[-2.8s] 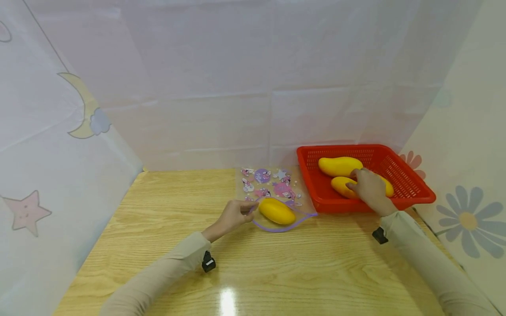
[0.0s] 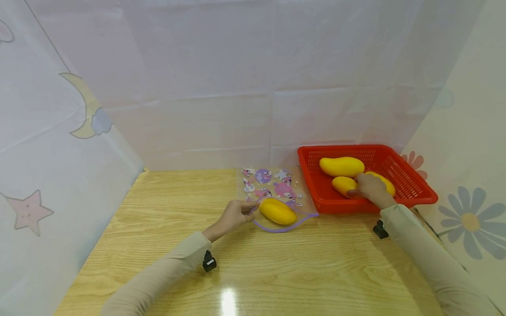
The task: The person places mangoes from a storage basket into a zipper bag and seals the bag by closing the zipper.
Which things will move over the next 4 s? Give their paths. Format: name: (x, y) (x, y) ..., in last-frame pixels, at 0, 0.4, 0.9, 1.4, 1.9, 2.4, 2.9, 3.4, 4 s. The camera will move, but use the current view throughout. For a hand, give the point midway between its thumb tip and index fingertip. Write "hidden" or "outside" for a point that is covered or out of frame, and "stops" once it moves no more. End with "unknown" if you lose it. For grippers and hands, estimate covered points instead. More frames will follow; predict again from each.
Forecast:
yellow oval mango: (350, 188) (350, 187) (350, 187) (352, 188) (351, 186) (350, 185) (348, 182) (346, 180) (344, 179)
right hand: (359, 191) (358, 189) (358, 190) (359, 191) (360, 190) (358, 187) (356, 183) (355, 183) (353, 179)

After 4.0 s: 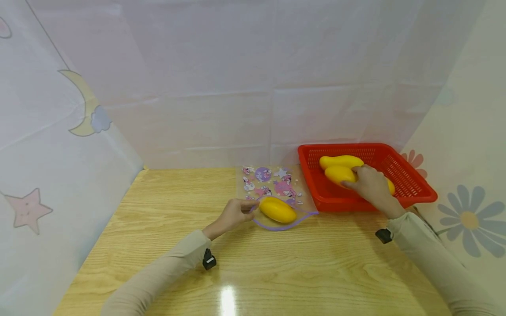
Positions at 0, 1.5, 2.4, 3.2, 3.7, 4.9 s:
yellow oval mango: (344, 177) (334, 171) (325, 174) (319, 178) (314, 182) (301, 196)
right hand: (353, 178) (346, 172) (337, 176) (331, 180) (325, 183) (313, 199)

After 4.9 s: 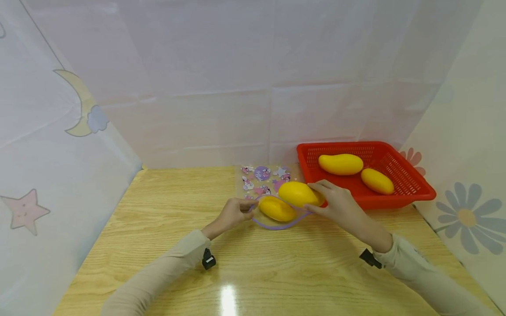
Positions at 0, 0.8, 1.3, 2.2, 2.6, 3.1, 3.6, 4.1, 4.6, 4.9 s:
yellow oval mango: (300, 195) (289, 208) (285, 216) (280, 219) (279, 218) (277, 213) stops
yellow oval mango: (277, 209) (277, 209) (277, 209) (277, 209) (278, 204) (279, 200) (280, 200) stops
right hand: (312, 198) (301, 209) (296, 216) (291, 220) (290, 218) (286, 215) stops

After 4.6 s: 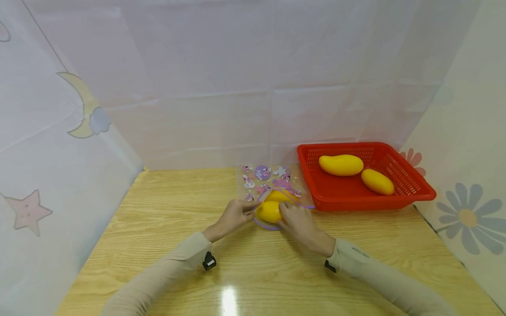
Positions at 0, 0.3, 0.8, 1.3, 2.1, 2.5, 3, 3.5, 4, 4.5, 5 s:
right hand: (286, 220) (285, 219) (286, 218) (287, 218) (289, 216) (293, 213) (300, 204) (308, 198) (316, 194) (320, 192) (324, 191)

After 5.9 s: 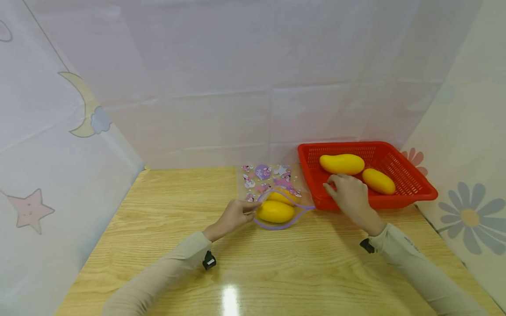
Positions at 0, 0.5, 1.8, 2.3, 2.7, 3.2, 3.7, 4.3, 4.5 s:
right hand: (333, 185) (340, 184) (357, 181) (361, 180) (364, 180) (369, 179) (372, 178) (376, 178) (378, 178)

